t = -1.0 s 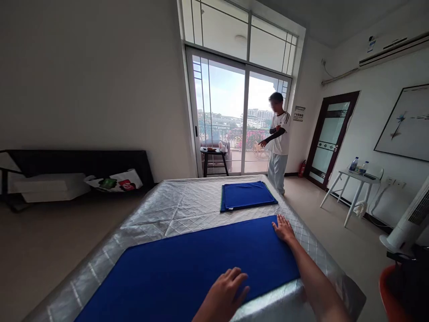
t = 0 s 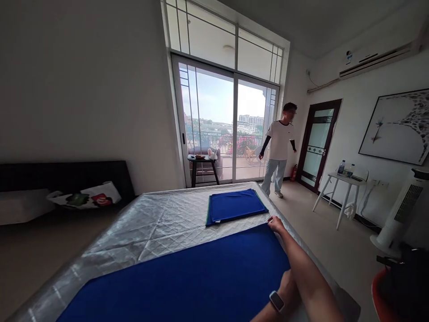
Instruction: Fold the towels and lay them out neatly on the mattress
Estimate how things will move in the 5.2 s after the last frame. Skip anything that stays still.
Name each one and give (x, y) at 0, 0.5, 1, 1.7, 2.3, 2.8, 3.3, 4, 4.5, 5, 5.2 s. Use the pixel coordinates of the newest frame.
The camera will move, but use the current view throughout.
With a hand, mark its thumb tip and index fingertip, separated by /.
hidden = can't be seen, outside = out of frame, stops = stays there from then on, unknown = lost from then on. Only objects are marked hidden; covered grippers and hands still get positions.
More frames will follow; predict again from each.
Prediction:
blue towel: (194, 276) (206, 275) (183, 303) (157, 321) (154, 314) (152, 259) (166, 295) (213, 285) (181, 306) (185, 301) (185, 301)

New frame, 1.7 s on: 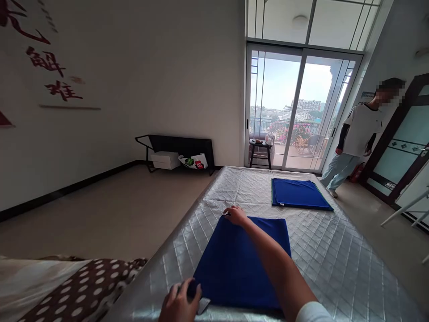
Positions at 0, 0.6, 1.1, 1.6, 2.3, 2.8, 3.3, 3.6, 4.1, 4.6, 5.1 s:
blue towel: (241, 261) (244, 257) (266, 225) (296, 266) (345, 284) (268, 265) (272, 264) (273, 265) (280, 265) outside (290, 229)
left hand: (196, 284)/(196, 281) (196, 273)/(193, 280) (220, 205)/(208, 204) (238, 215)/(228, 206) (283, 298)/(300, 298) (219, 301)/(224, 295) (220, 293)/(223, 286) (220, 286)/(224, 280) (223, 264)/(224, 255) (214, 229)/(215, 220) (240, 192)/(236, 191)
right hand: (225, 216)/(222, 214) (238, 202)/(236, 201) (309, 177)/(309, 181) (349, 204)/(349, 205) (316, 174)/(312, 171) (294, 289)/(289, 284) (319, 311)/(312, 310) (317, 313)/(311, 306) (328, 293)/(319, 285) (392, 267)/(370, 248) (343, 202)/(334, 200)

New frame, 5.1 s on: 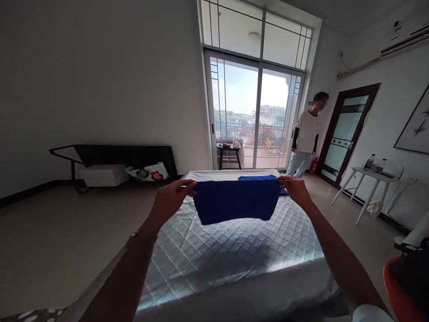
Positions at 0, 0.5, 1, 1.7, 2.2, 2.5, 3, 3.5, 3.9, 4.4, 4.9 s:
blue towel: (236, 199) (234, 229) (234, 234) stops
left hand: (196, 181)/(195, 184) (199, 262)/(200, 264) (190, 278)/(193, 278) (255, 242)/(255, 231) (209, 261)/(203, 244) unknown
right hand: (279, 179)/(275, 179) (273, 244)/(268, 246) (273, 253)/(270, 257) (258, 236)/(259, 225) (254, 228)/(258, 218) (252, 211)/(254, 204) stops

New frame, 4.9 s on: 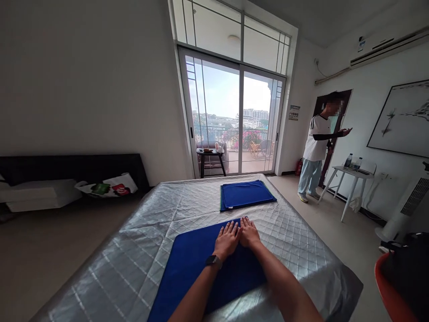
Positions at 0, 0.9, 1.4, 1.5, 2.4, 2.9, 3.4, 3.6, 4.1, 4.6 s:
left hand: (239, 231)/(240, 220) (196, 240)/(186, 233) (233, 236)/(232, 228) (230, 236)/(228, 227) (206, 229)/(193, 225) (217, 234)/(211, 226) (199, 237)/(191, 230) (199, 237)/(191, 230) (242, 239)/(241, 227) unknown
right hand: (239, 227)/(240, 217) (238, 226)/(242, 216) (239, 227)/(242, 216) (238, 226)/(242, 216) (238, 225)/(243, 216) (238, 225)/(242, 216) (239, 228)/(243, 217) (240, 234)/(244, 222) stops

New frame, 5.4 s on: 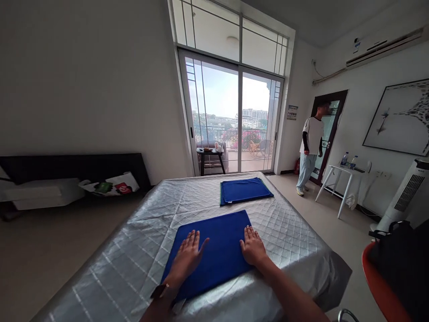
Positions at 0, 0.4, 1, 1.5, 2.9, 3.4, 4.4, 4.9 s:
blue towel: (216, 250) (216, 250) (216, 250) (216, 250) (213, 251) (212, 248) (244, 213) (245, 157)
left hand: (207, 241)/(200, 231) (236, 244)/(236, 233) (178, 273)/(187, 260) (228, 252)/(228, 238) (164, 304)/(167, 301) (154, 301)/(167, 292) (204, 195)/(203, 199) (221, 154)/(219, 155)
right hand: (240, 239)/(245, 227) (242, 242)/(244, 227) (242, 243)/(245, 230) (242, 249)/(245, 235) (262, 261)/(255, 263) (260, 250)/(254, 254) (283, 183)/(280, 183) (270, 149)/(269, 149)

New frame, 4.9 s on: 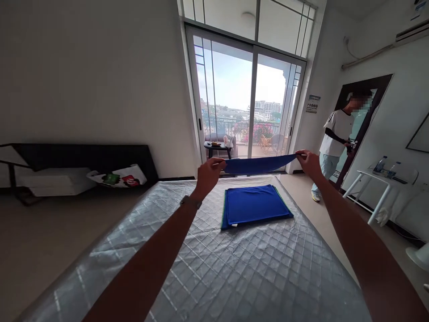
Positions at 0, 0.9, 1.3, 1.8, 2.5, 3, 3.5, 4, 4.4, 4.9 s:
blue towel: (259, 165) (255, 203) (255, 202) (246, 224) outside hidden (193, 224) (206, 292) outside outside
stack of folded blue and green towels: (255, 205) (255, 205) (255, 205) (246, 227) outside hidden (191, 229) (205, 299) outside outside
left hand: (225, 160)/(223, 159) (232, 227)/(235, 221) (228, 225)/(236, 220) (205, 248)/(215, 242) outside outside (89, 240)/(111, 222) outside outside outside/(253, 292)
right hand: (296, 154)/(293, 153) (287, 217)/(283, 213) (288, 216)/(283, 215) (291, 233)/(284, 230) outside outside/(311, 314) (265, 215)/(263, 207) (277, 316)/(265, 314) outside outside/(250, 286)

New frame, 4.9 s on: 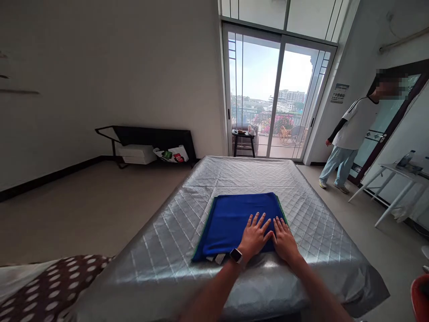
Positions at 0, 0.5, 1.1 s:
left hand: (272, 231)/(271, 220) (220, 240)/(214, 225) (271, 215)/(267, 207)
right hand: (267, 232)/(269, 219) (269, 230)/(272, 219) (270, 216)/(270, 206)

